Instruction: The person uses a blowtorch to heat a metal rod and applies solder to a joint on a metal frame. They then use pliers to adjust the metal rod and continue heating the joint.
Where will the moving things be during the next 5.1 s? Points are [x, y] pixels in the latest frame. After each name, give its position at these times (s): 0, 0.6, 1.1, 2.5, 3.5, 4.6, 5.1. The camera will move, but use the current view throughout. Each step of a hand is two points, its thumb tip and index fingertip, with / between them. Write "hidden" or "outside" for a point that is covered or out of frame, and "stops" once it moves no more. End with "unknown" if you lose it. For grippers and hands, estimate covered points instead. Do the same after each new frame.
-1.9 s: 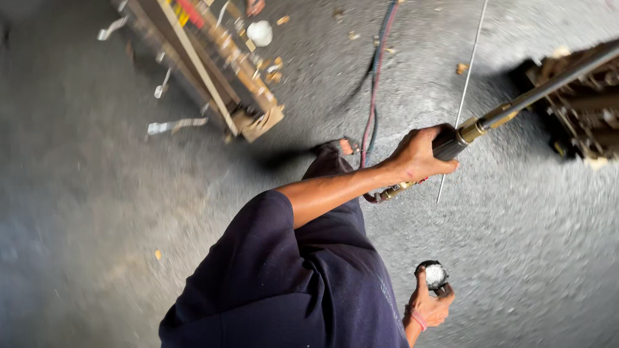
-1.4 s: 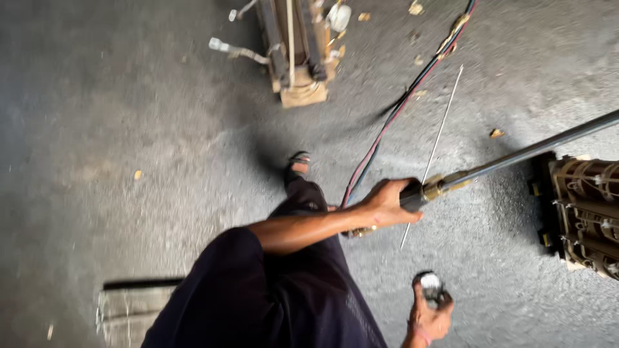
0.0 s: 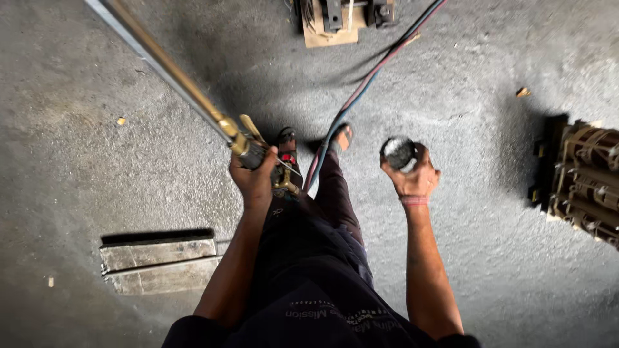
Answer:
brass gas blowtorch with hoses: [227, 130] [218, 116] [211, 105] [232, 91] [153, 31] [168, 17] [153, 9]
thin metal filler rod: [282, 162] [228, 99] [219, 86] hidden [195, 29] outside outside
small round tin of white flux: [399, 154] [369, 46] [362, 18] [351, 8] stops
left hand: [274, 150]/[259, 144] [269, 128]/[256, 125] [263, 121]/[246, 114] [270, 105]/[260, 102] [205, 59]/[191, 50] [216, 40]/[206, 38] [193, 33]/[185, 30]
right hand: [382, 162]/[413, 144] [351, 59]/[373, 59] [347, 32]/[370, 39] [318, 100]/[318, 91] [229, 26]/[232, 29] outside outside

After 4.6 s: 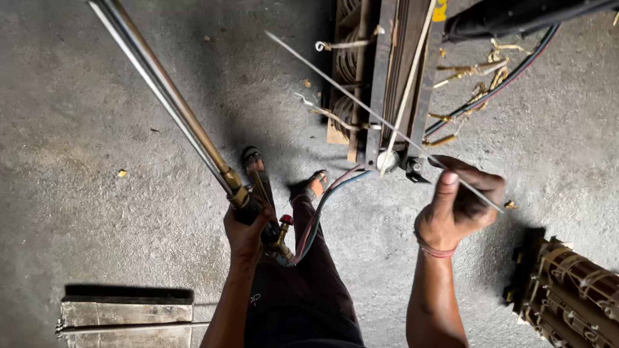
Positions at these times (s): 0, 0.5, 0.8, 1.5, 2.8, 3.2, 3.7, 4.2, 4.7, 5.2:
brass gas blowtorch with hoses: [227, 176] [213, 165] [204, 165] [200, 164] [200, 164] [201, 163] [199, 162] [199, 159] [204, 158] [196, 151]
thin metal filler rod: [385, 123] [293, 45] [257, 23] [212, 8] [218, 4] [212, 4] [222, 1] [274, 23] [260, 19] [338, 66]
left hand: [271, 205]/[259, 196] [252, 201]/[241, 188] [241, 197]/[233, 188] [236, 196]/[230, 187] [234, 196]/[229, 188] [233, 194]/[228, 185] [232, 192]/[226, 183] [232, 190]/[227, 183] [233, 190]/[230, 182] [231, 181]/[223, 174]
right hand: [455, 169]/[466, 169] [356, 79]/[383, 85] [306, 49]/[327, 57] [255, 33]/[280, 31] [254, 26]/[281, 25] [244, 23]/[267, 28] [251, 16]/[277, 21] [317, 42]/[341, 33] [285, 34]/[310, 30] [423, 137]/[413, 133]

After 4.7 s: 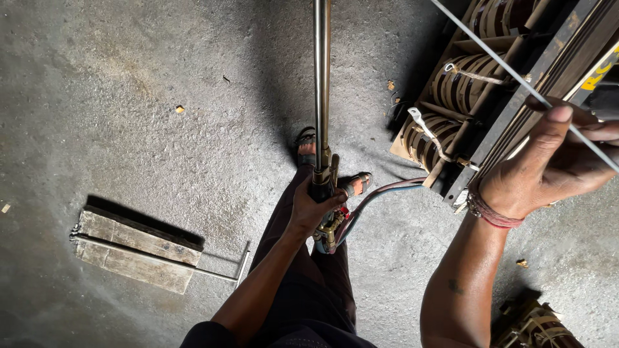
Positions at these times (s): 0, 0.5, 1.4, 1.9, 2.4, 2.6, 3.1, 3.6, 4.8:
brass gas blowtorch with hoses: [322, 155] [314, 143] [353, 172] [365, 179] [368, 181] [370, 181] [373, 183] [379, 184] [396, 183]
thin metal filler rod: [527, 87] [511, 127] [479, 267] [471, 265] [471, 266] [468, 263] [460, 259] [455, 258] [470, 292]
left hand: [345, 197]/[335, 185] [339, 185]/[327, 172] [360, 208]/[346, 192] [368, 215]/[356, 200] [371, 218]/[360, 203] [372, 218]/[362, 203] [374, 219]/[362, 203] [379, 221]/[366, 205] [398, 224]/[389, 208]
right hand: [558, 118]/[585, 124] [586, 233]/[571, 223] [482, 286]/[481, 296] [471, 265]/[471, 273] [472, 267]/[469, 275] [468, 265]/[466, 272] [460, 264]/[458, 272] [455, 266]/[452, 272] [476, 320]/[470, 328]

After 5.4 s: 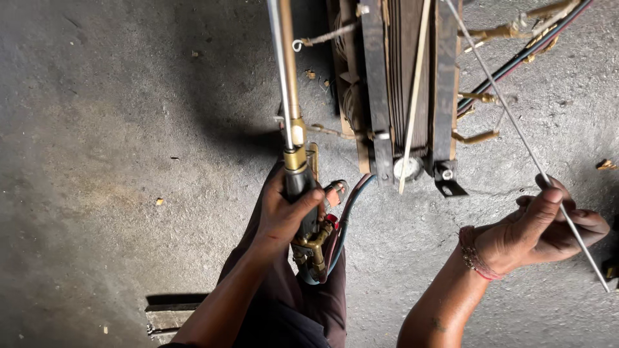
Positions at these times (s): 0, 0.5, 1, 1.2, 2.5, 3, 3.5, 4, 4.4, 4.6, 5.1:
brass gas blowtorch with hoses: [294, 140] [305, 72] [303, 55] [305, 57] [309, 52] stops
thin metal filler rod: [522, 138] [511, 33] outside outside outside outside outside outside outside outside outside
left hand: [322, 192]/[313, 182] [321, 120]/[312, 118] [321, 97]/[313, 106] [323, 100]/[311, 109] [325, 96]/[313, 105] [326, 96]/[313, 106] [326, 94]/[312, 101] stops
right hand: [555, 195]/[566, 214] [534, 64]/[563, 86] [502, 23]/[550, 24] [499, 3]/[542, 7] outside outside outside outside outside outside outside

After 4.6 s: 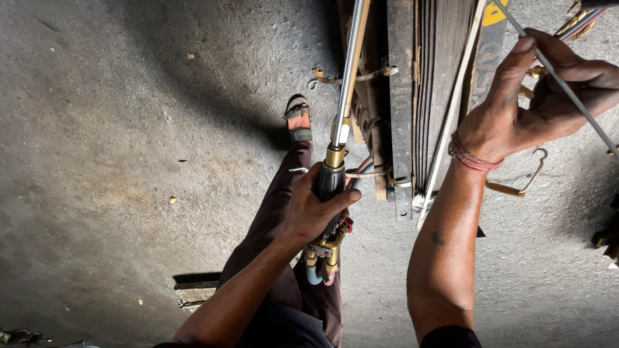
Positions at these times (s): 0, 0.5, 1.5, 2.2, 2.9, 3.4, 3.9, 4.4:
thin metal filler rod: [549, 69] [548, 67] [548, 65] [541, 56] [543, 58] [540, 57] [536, 52] [541, 50]
right hand: [535, 42]/[559, 62] [529, 35]/[553, 60] [520, 30]/[544, 55] [509, 20]/[536, 45] [506, 18]/[538, 46] [505, 18]/[534, 45] [503, 15]/[531, 43] [503, 9]/[534, 37]

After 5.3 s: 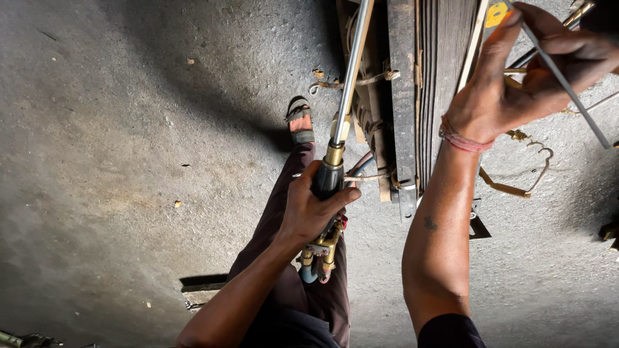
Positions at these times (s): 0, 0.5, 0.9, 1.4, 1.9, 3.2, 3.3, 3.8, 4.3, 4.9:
brass gas blowtorch with hoses: [339, 132] [191, 167] [179, 168] [173, 172] stops
thin metal filler rod: [547, 60] [535, 52] [484, 16] [478, 24] [477, 22] [479, 25] [481, 25] stops
left hand: [358, 194]/[339, 184] [249, 201]/[238, 192] [233, 205]/[232, 194] [232, 207]/[224, 194] [232, 202]/[231, 193] [227, 203]/[226, 192] stops
right hand: [518, 22]/[551, 40] [546, 72]/[584, 88] [522, 59]/[517, 73] [507, 64]/[510, 71] [502, 57]/[511, 73] [500, 57]/[512, 76] [501, 58]/[514, 75] stops

